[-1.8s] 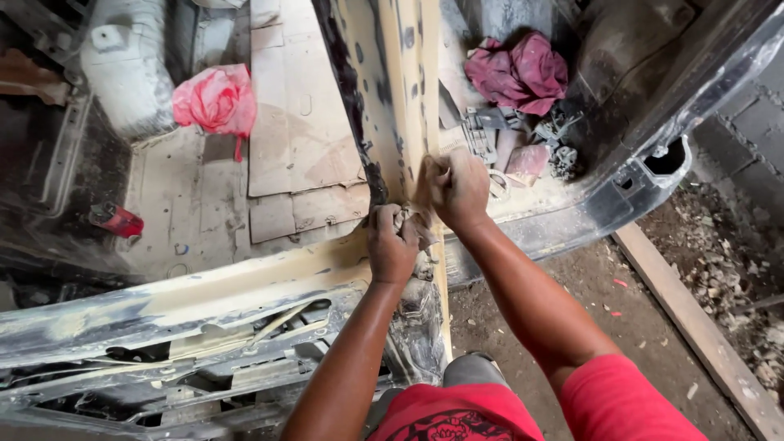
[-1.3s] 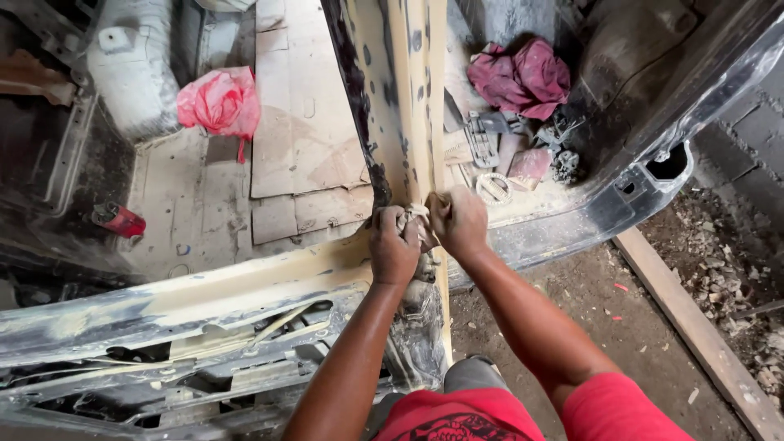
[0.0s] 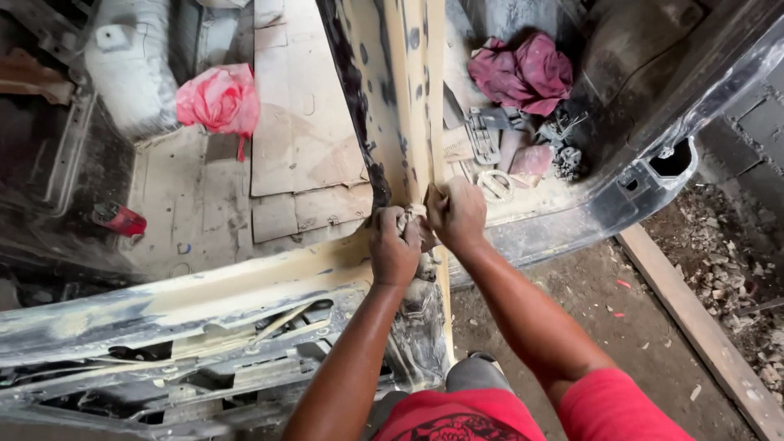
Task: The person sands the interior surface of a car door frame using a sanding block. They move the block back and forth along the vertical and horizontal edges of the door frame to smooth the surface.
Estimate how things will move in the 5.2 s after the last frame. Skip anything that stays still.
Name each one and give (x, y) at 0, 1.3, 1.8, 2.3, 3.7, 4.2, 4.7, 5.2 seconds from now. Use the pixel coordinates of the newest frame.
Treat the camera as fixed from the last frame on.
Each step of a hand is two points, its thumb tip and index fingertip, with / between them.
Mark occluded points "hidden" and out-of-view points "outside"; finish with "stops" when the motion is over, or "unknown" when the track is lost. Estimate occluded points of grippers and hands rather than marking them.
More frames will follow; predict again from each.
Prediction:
folded brown sandpaper: (434, 202) (431, 196) (432, 191) (438, 232) (415, 243) (416, 252) (417, 236) (420, 240)
crumpled dusty rag: (413, 220) (410, 219) (411, 226) (408, 226) (460, 193) (436, 203) (434, 145) (477, 286)
left hand: (411, 222)/(401, 212) (412, 222)/(400, 212) (410, 225)/(401, 217) (409, 234)/(399, 225) (405, 242)/(402, 241) (413, 252)/(401, 247) (421, 244)/(417, 236) (414, 245)/(407, 236)
right hand: (431, 188)/(443, 194) (431, 185)/(440, 191) (430, 181)/(440, 185) (446, 214)/(441, 215) (460, 203)/(459, 180) (429, 197)/(425, 184) (425, 145)/(422, 125) (479, 289)/(469, 285)

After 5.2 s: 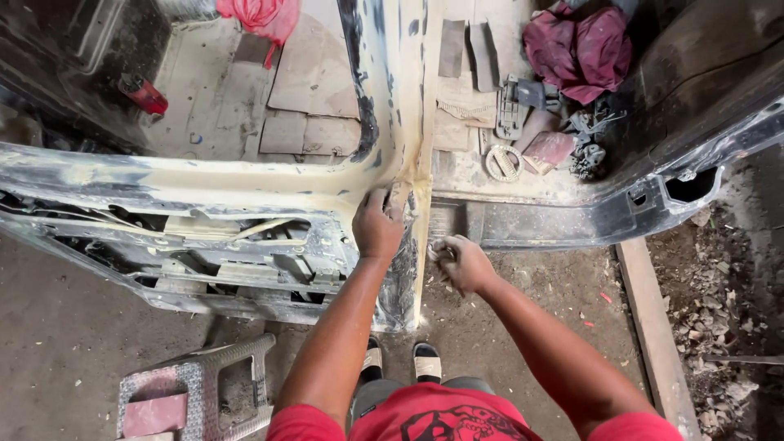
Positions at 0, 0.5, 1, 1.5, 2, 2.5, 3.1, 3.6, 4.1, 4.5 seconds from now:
folded brown sandpaper: (397, 197) (403, 183) (406, 143) (392, 162) (407, 134) (407, 164) (398, 182) (367, 208) (385, 197) (371, 209)
crumpled dusty rag: (441, 257) (440, 251) (466, 292) (467, 284) (445, 150) stops
left hand: (390, 200)/(386, 190) (402, 183)/(394, 185) (411, 148)/(396, 157) (405, 177)/(390, 176) (400, 136)/(384, 146) (415, 161)/(400, 161) (391, 186)/(381, 182) (377, 191)/(367, 190) (387, 194)/(380, 189) (380, 197)/(369, 190)
right hand: (442, 260)/(434, 253) (442, 243)/(437, 238) (463, 286)/(461, 283) (462, 277)/(462, 275) (442, 152)/(447, 132) (441, 127)/(442, 116) stops

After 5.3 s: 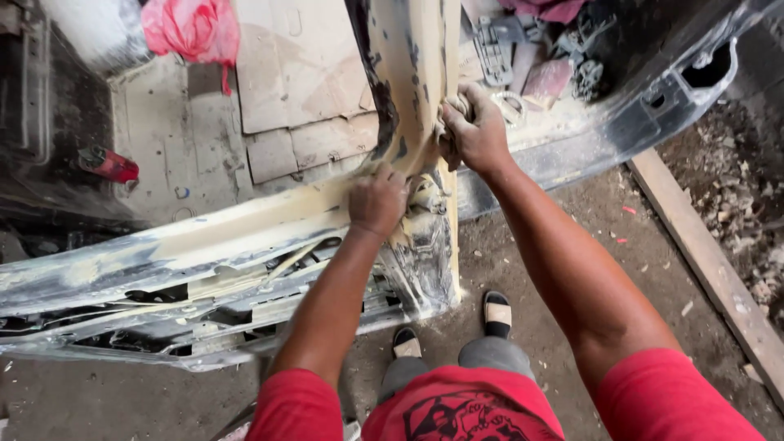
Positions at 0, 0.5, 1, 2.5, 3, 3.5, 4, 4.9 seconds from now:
folded brown sandpaper: (394, 172) (389, 210) (397, 177) (389, 215) (403, 183) (388, 209) (405, 175) (421, 166)
left hand: (398, 181)/(388, 184) (396, 185)/(378, 189) (403, 185)/(396, 182) (391, 192)/(376, 193) (406, 185)/(393, 186) (394, 195)/(377, 197) (406, 188)/(400, 186) (409, 175)/(398, 176)

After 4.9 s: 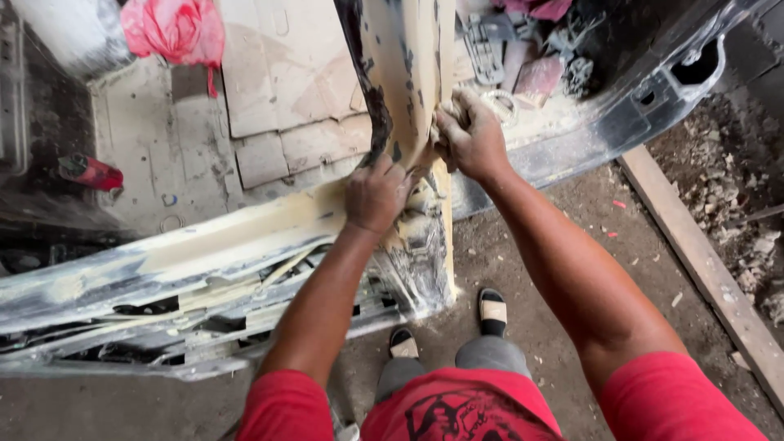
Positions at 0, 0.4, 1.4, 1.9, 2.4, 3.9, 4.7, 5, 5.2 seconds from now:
folded brown sandpaper: (414, 172) (415, 176) (390, 205) (405, 174) (388, 215) (412, 177) (401, 177) (408, 174) (395, 195)
left hand: (402, 181)/(391, 182) (397, 190)/(389, 188) (398, 196)/(386, 194) (402, 190)/(386, 190) (393, 199)/(380, 198) (403, 180)/(393, 180) (400, 191)/(389, 191) (405, 182)/(393, 183) (399, 194)/(386, 194)
right hand: (437, 116)/(437, 105) (438, 115)/(443, 99) (441, 110)/(441, 100) (439, 115)/(442, 100) (441, 113)/(444, 99) (438, 116)/(441, 105) (441, 114)/(447, 96) (439, 116)/(444, 100) (445, 115)/(457, 93)

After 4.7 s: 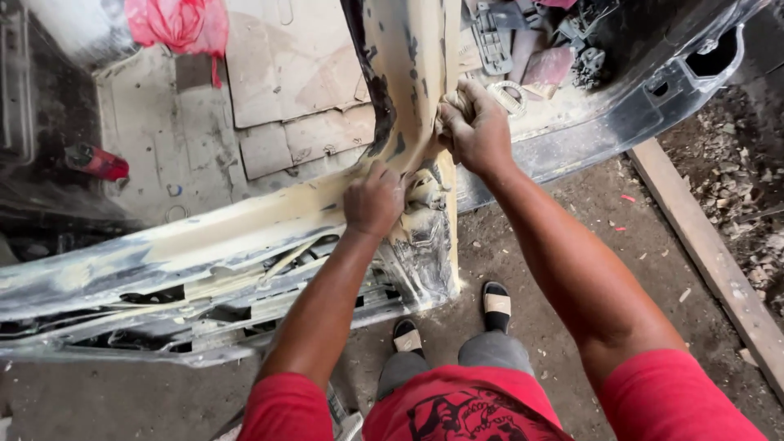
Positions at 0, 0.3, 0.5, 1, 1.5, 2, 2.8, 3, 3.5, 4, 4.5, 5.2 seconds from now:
folded brown sandpaper: (399, 174) (406, 171) (394, 193) (395, 183) (404, 174) (381, 201) (300, 207) (308, 203) (306, 204) (302, 212) (287, 208) (284, 217)
crumpled dusty rag: (450, 113) (444, 119) (451, 117) (448, 137) (448, 139) (455, 128) (413, 170) (424, 137) (416, 93) (339, 208) (313, 209) (339, 213)
left hand: (398, 189)/(387, 189) (403, 180)/(391, 180) (397, 191)/(385, 191) (391, 181)/(389, 188) (406, 181)/(387, 180) (381, 192)/(367, 194) (316, 204)/(299, 196) (318, 203)/(300, 202) (314, 202)/(298, 202) (302, 199)/(296, 200) (292, 196)/(294, 195) (279, 202)/(282, 198)
right hand: (438, 110)/(444, 92) (437, 112)/(441, 96) (443, 111)/(454, 89) (448, 135)/(459, 110) (444, 146)/(461, 132) (456, 131)/(471, 114) (404, 173)/(396, 169) (427, 143)/(413, 126) (408, 112)/(400, 110) (341, 221)/(325, 198) (308, 224)/(306, 202) (352, 235)/(341, 207)

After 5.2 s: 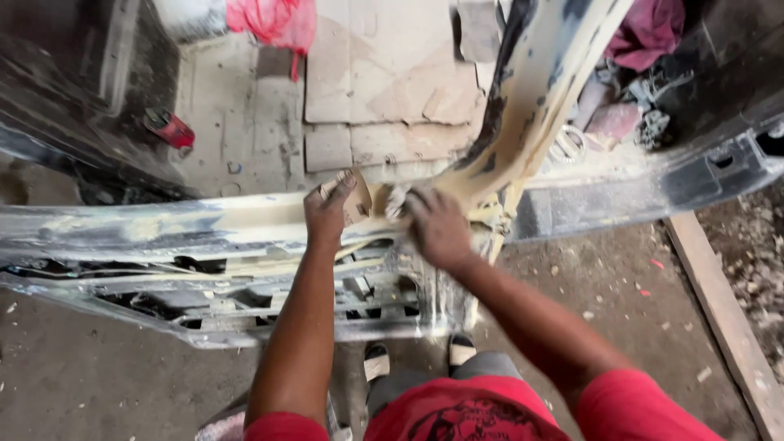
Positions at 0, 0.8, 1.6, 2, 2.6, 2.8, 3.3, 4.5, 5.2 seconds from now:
folded brown sandpaper: (350, 196) (396, 186) (420, 201) (418, 200) (427, 201) (414, 200) (434, 199) (432, 201) (402, 204)
crumpled dusty rag: (402, 202) (477, 180) (476, 183) (476, 181) (476, 182) (478, 181) (469, 184) stops
left hand: (350, 181)/(351, 178) (405, 195)/(402, 199) (427, 199)/(415, 198) (429, 203)/(415, 201) (428, 199)/(418, 195) (428, 205)/(409, 203) (439, 194)/(422, 197) (440, 194)/(418, 196) (418, 204)/(394, 203)
right hand: (409, 226)/(406, 197) (473, 189)/(466, 169) (470, 195)/(466, 173) stops

